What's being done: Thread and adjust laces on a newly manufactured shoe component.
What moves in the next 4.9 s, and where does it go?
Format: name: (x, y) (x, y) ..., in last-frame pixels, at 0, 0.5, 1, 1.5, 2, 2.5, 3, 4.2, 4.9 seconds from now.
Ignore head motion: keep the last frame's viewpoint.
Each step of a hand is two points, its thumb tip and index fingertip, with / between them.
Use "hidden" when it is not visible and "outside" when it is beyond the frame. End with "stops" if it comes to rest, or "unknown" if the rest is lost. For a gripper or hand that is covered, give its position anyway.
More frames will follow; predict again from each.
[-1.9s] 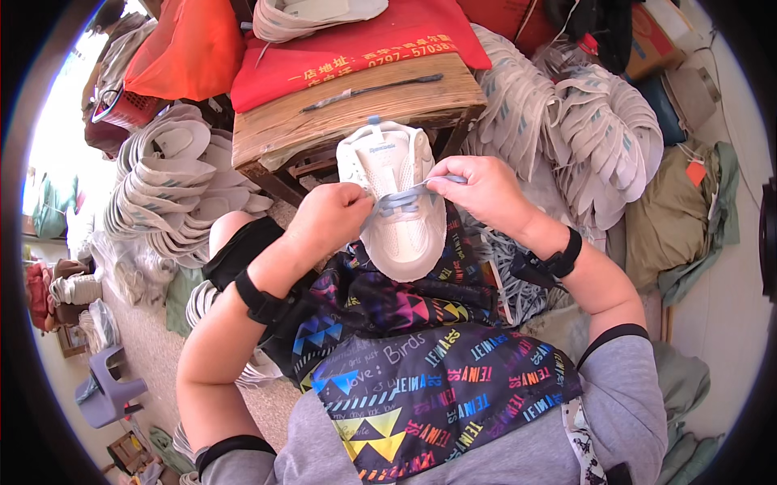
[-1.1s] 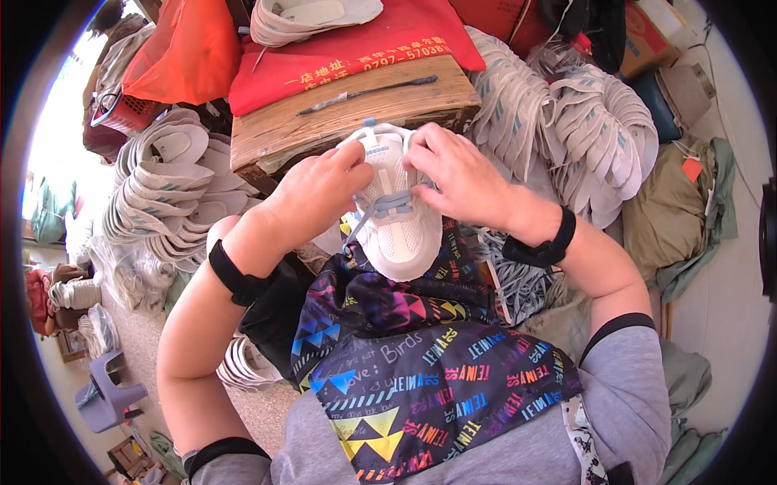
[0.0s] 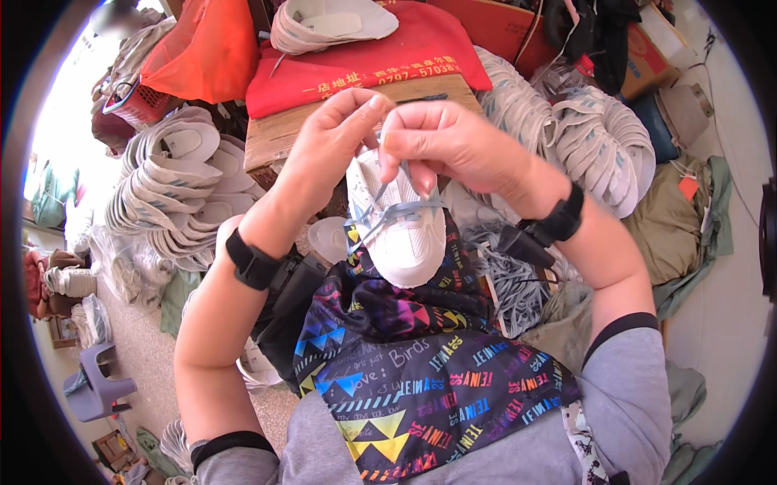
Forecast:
light blue shoelace: (392, 210) (475, 140) (396, 198) (367, 166) (389, 205) (394, 206) (395, 208) (397, 206) (385, 216)
left hand: (381, 105)/(393, 107) (462, 167)/(443, 231) (367, 95)/(398, 124) (313, 47)/(369, 55) (128, 230)/(126, 230) (269, 161)/(280, 167) (360, 199)/(358, 209) (367, 201)/(362, 218) (370, 203)/(365, 198)
right hand: (393, 136)/(394, 159) outside (421, 204)/(418, 190) (375, 207)/(360, 192) (586, 106)/(581, 100) (518, 150)/(509, 137) (428, 188)/(429, 185) (395, 145)/(388, 152) (400, 183)/(400, 177)

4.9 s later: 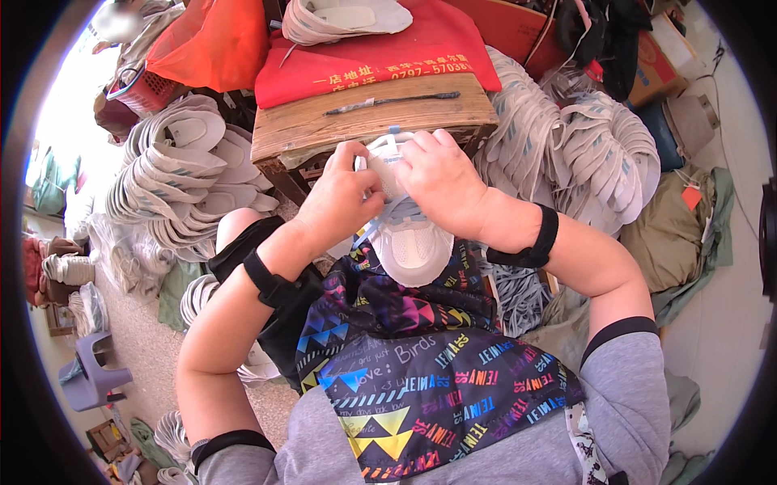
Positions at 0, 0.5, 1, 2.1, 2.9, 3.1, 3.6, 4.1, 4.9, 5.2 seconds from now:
light blue shoelace: (395, 212) (379, 212) (375, 209) (406, 211) (404, 200) (407, 201) (408, 198) (403, 204) (406, 196) (400, 202)
left hand: (380, 199)/(374, 194) (277, 68)/(313, 78) (341, 171)/(339, 170) (389, 186)/(381, 184) (207, 123)/(203, 116) (308, 168)/(302, 143) (376, 204)/(378, 183) (382, 186)/(380, 175) (306, 170)/(303, 165) (342, 181)/(339, 177)
right hand: (412, 180)/(412, 174) (414, 179)/(412, 172) (390, 180)/(385, 171) (419, 191)/(424, 184) (609, 127)/(611, 125) (526, 130)/(523, 120) (453, 161)/(456, 154) (432, 207)/(430, 198) (432, 174)/(428, 166) (415, 193)/(420, 183)

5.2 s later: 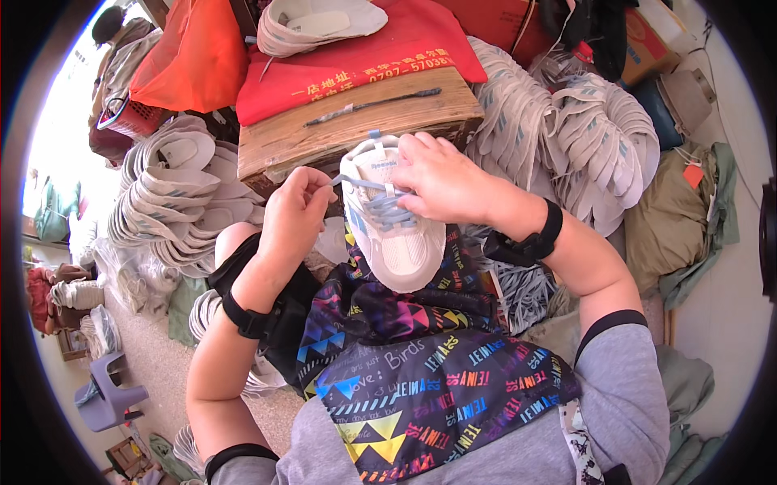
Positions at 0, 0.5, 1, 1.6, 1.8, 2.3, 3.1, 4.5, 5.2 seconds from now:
left hand: (326, 190)/(324, 187) (344, 220)/(337, 217) (346, 192)/(334, 189) (247, 156)/(260, 157) (193, 176)/(203, 165) (145, 234)/(149, 220) (279, 179)/(287, 176) (353, 200)/(358, 213) (363, 196)/(361, 181)
right hand: (401, 196)/(405, 186) (415, 194)/(404, 178) (401, 183)/(402, 178) (426, 171)/(434, 184) (435, 155)/(433, 156) (553, 118)/(552, 110) (493, 157)/(485, 160) (415, 183)/(427, 183) (425, 181)/(428, 171)

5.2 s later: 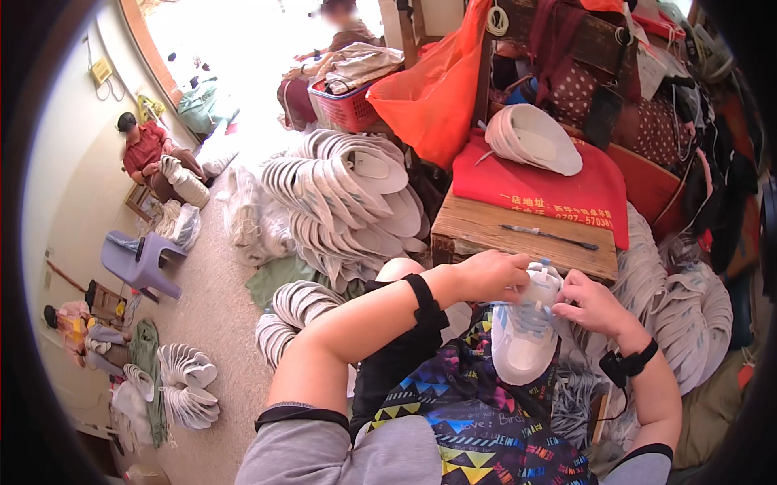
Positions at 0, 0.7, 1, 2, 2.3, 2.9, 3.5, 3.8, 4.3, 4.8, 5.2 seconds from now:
left hand: (512, 301)/(517, 290) (549, 250)/(546, 250) (542, 269)/(547, 275) (430, 207)/(442, 210) (437, 203)/(447, 204) (350, 166)/(362, 164) (359, 179)/(370, 176) (388, 197)/(396, 193) (505, 283)/(505, 294) (507, 296)/(500, 299) (503, 295)/(518, 284)
right hand: (560, 313)/(565, 307) (564, 248)/(561, 257) (550, 257)/(550, 259) (616, 244)/(616, 240) (679, 223)/(673, 217) (716, 277)/(716, 275) (625, 285)/(620, 278) (633, 283)/(630, 281) (556, 308)/(557, 310) (561, 311)/(561, 307) (562, 309)/(557, 293)

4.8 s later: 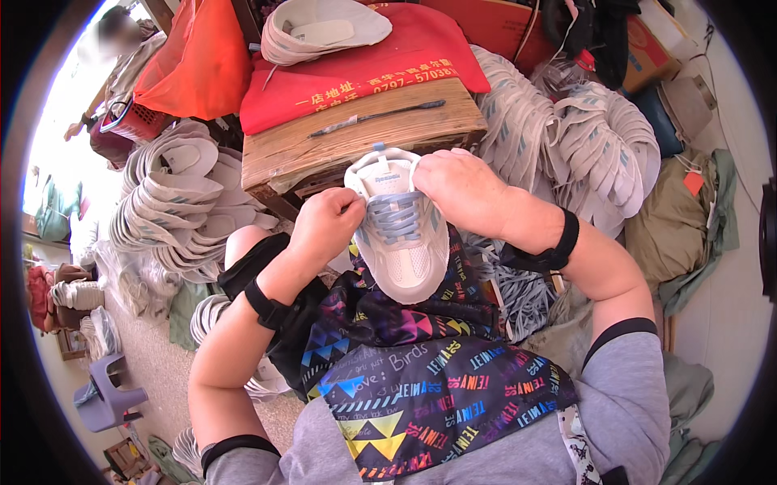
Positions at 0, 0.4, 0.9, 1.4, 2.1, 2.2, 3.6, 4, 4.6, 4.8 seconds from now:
left hand: (359, 206)/(356, 212) (351, 209)/(360, 188) (372, 191)/(365, 191) (344, 96)/(356, 102) (400, 189)/(387, 179) (387, 185)/(376, 188) (250, 177)/(243, 186) (285, 163)/(274, 168) (339, 192)/(340, 189) (349, 204)/(345, 205)
right hand: (430, 190)/(429, 186) (432, 187)/(414, 173) (405, 180)/(409, 180) (370, 128)/(362, 134) (406, 159)/(389, 171) (423, 135)/(407, 147) (419, 181)/(425, 178) (423, 183)/(419, 164) (384, 125)/(381, 138) (382, 142)/(384, 153)

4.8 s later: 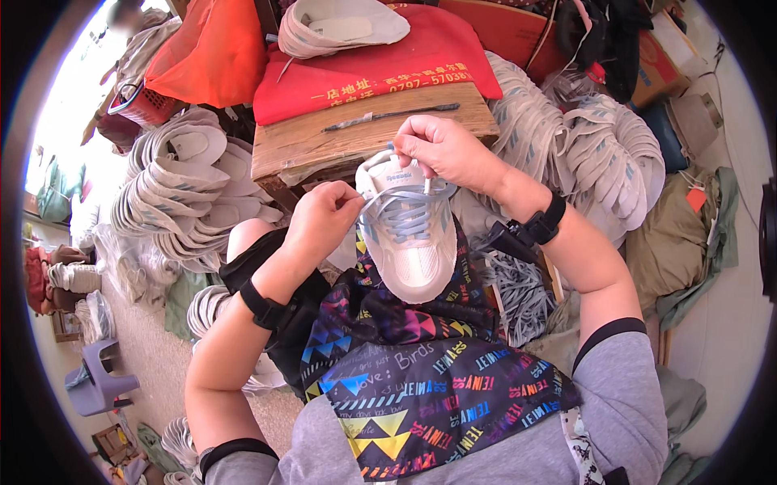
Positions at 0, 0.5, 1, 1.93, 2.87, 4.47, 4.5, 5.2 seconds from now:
white sneaker upper with blue accents: (408, 227) (407, 231) (406, 232) (404, 230) (402, 230) (413, 290) (416, 291) (420, 291)
unlaced white sneaker upper: (339, 247) (339, 247) (339, 247) (345, 250) (323, 250) (408, 200) (412, 201) (415, 217)
left hand: (359, 201)/(353, 202) (366, 201)/(357, 213) (369, 193)/(358, 211) (327, 237)/(316, 242) (315, 241)/(310, 241) (392, 186)/(348, 128) (396, 187)/(351, 129) (395, 199)/(361, 155)
right hand: (397, 141)/(397, 152) (381, 191)/(375, 186) (378, 194)/(373, 191) (416, 206)/(426, 152) (415, 200)/(425, 153) (449, 154)/(446, 154) (448, 148)/(449, 146) (433, 159)/(426, 143)

